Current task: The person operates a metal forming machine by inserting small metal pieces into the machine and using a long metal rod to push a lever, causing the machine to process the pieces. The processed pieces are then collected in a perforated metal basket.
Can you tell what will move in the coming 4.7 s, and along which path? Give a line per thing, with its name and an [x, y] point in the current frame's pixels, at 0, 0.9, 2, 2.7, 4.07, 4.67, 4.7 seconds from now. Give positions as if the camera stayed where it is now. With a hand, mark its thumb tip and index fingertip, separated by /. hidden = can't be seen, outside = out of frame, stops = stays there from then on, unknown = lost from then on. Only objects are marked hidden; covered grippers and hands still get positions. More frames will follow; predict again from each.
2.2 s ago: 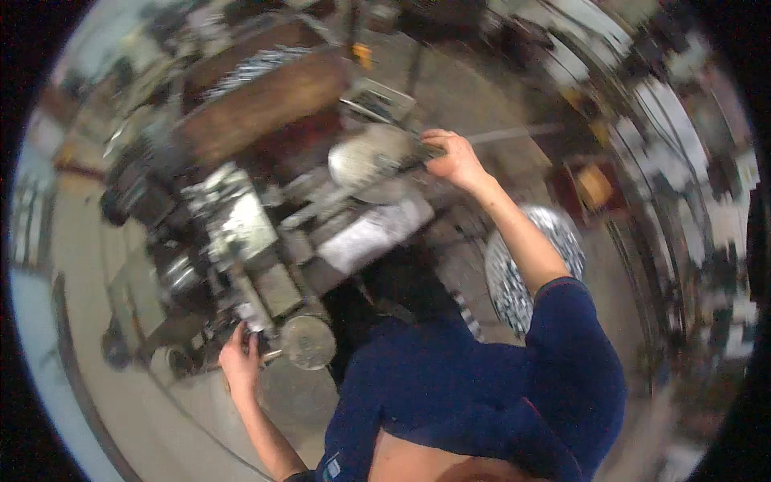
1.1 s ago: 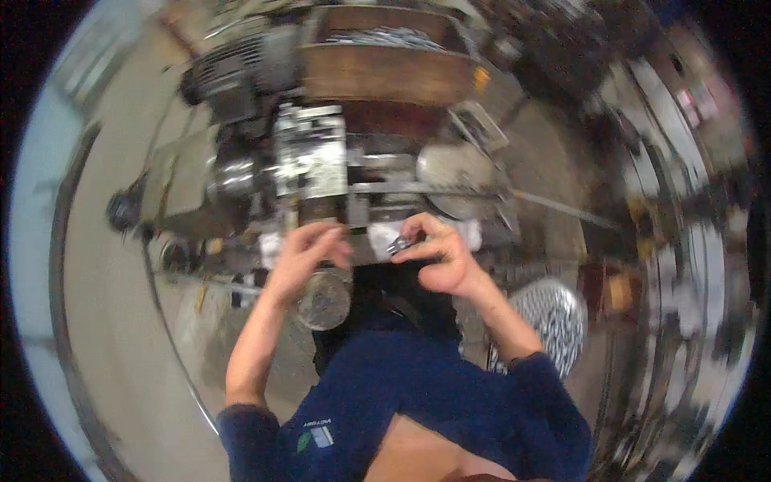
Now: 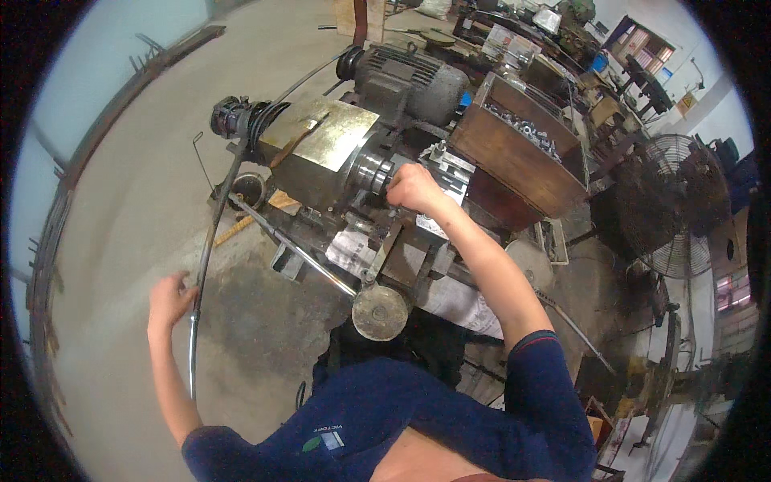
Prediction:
long curved metal lever rod: [199, 283] [160, 223] [185, 231] stops
long feed lever on large disc: [576, 330] [576, 330] [576, 346] [527, 361] [587, 341] stops
sliding steel tool carriage: [443, 193] [443, 193] [419, 201] [425, 200] [439, 197] stops
left hand: [197, 288]/[188, 276] [155, 237]/[152, 230] [251, 214]/[252, 223] [258, 214]/[258, 212] [288, 272]/[279, 265] [218, 238]/[215, 228] [203, 234]/[200, 223]
right hand: [394, 195]/[399, 190] [396, 190]/[398, 185] [566, 347]/[571, 346] [513, 384]/[522, 382] [509, 354]/[514, 344] [435, 220]/[433, 202] [419, 215]/[419, 202]

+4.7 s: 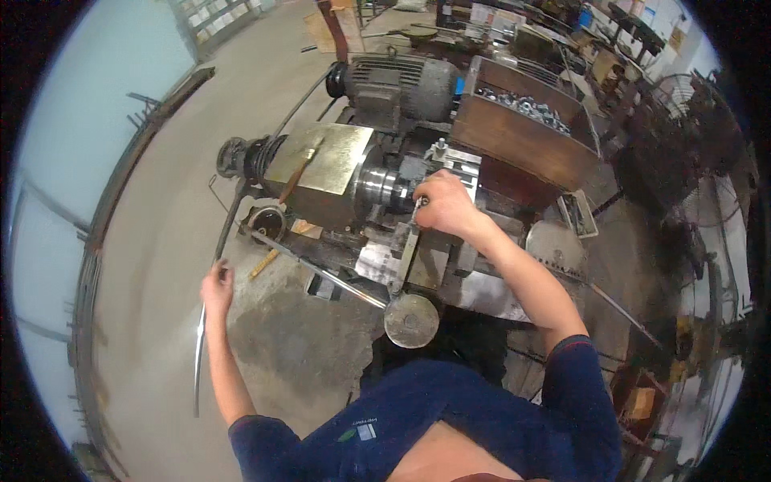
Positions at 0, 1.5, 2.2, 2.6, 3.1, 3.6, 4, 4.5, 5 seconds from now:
small shiny metal piece: hidden hidden hidden hidden [459, 278] [428, 259] [405, 190] [395, 188] [408, 186]
long curved metal lever rod: [208, 287] [208, 287] [208, 287] [208, 287] [208, 287] [208, 287] [208, 287] [237, 319] [185, 283]
short chrome lever with round hub: [313, 269] [313, 269] [323, 285] [332, 293] [315, 273] stops
left hand: [232, 275]/[227, 265] [271, 281]/[261, 265] [358, 264]/[360, 258] [363, 266]/[364, 260] [449, 266]/[457, 276] [426, 262]/[421, 270] [245, 285]/[237, 269] [247, 327]/[239, 332] [182, 298]/[179, 294]
right hand: [431, 218]/[428, 205] [560, 180]/[560, 156] [529, 416]/[532, 417] [534, 404]/[538, 404] [472, 308]/[464, 291] [440, 299]/[429, 283] [409, 208]/[411, 201] [396, 196]/[406, 192] [400, 196]/[407, 194]

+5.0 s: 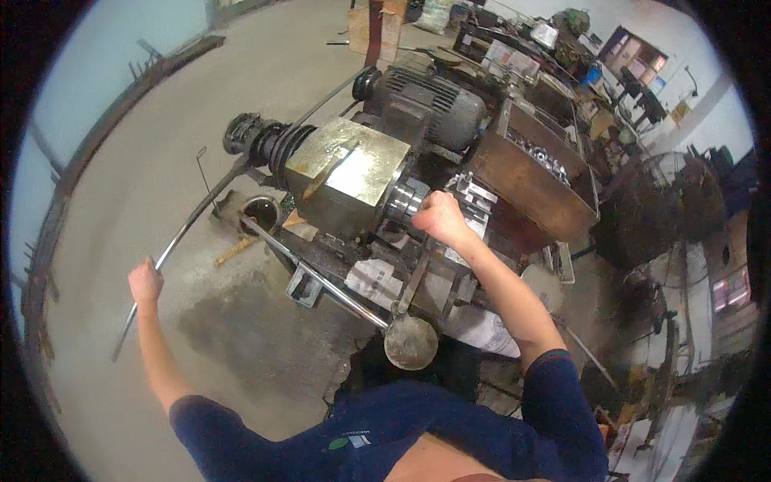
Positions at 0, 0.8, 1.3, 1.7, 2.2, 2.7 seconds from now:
long curved metal lever rod: [163, 258] [220, 269] stops
long feed lever on large disc: [588, 353] [595, 355] [567, 370] [535, 379] [541, 375] [590, 352]
sliding steel tool carriage: [470, 221] [470, 221] [449, 229] [425, 223] [415, 222] [454, 230]
left hand: [152, 272]/[149, 267] [280, 281]/[276, 273] [278, 238]/[277, 245] [271, 239]/[269, 237] [270, 241]/[267, 244] [266, 246]/[270, 252]
right hand: [420, 218]/[425, 217] [568, 331]/[572, 322] [563, 379]/[570, 376] [526, 404]/[531, 403] [536, 397]/[544, 395] [566, 350]/[586, 337]

